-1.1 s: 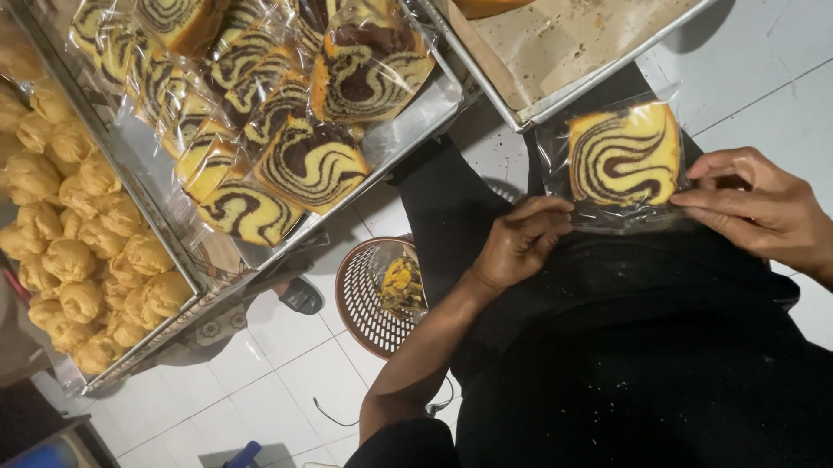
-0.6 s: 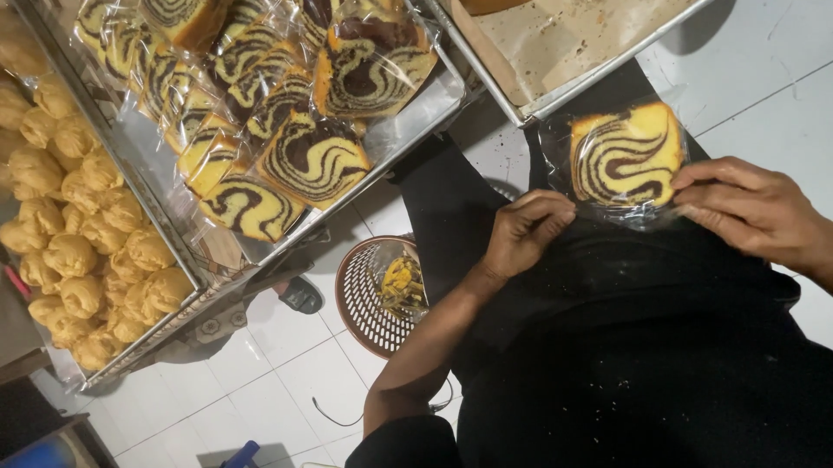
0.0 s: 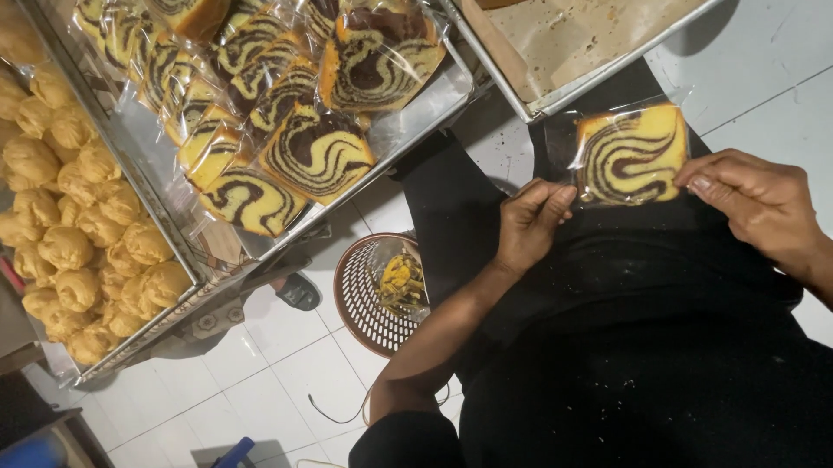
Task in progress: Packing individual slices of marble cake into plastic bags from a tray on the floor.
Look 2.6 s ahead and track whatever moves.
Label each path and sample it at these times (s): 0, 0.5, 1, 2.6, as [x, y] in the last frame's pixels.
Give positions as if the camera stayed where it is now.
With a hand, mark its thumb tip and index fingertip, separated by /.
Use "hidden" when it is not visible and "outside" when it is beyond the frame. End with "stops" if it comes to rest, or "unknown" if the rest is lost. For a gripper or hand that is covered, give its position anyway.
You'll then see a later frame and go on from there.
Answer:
marble cake slice in clear plastic bag: [630, 157] [629, 157] [628, 157] [344, 237]
left hand: [569, 196]/[575, 198] [571, 193]/[572, 198] [570, 190]/[572, 196] [292, 263]/[302, 223]
right hand: [697, 186]/[687, 189] [698, 183]/[684, 183] [694, 178]/[684, 179] [586, 74]/[564, 6]

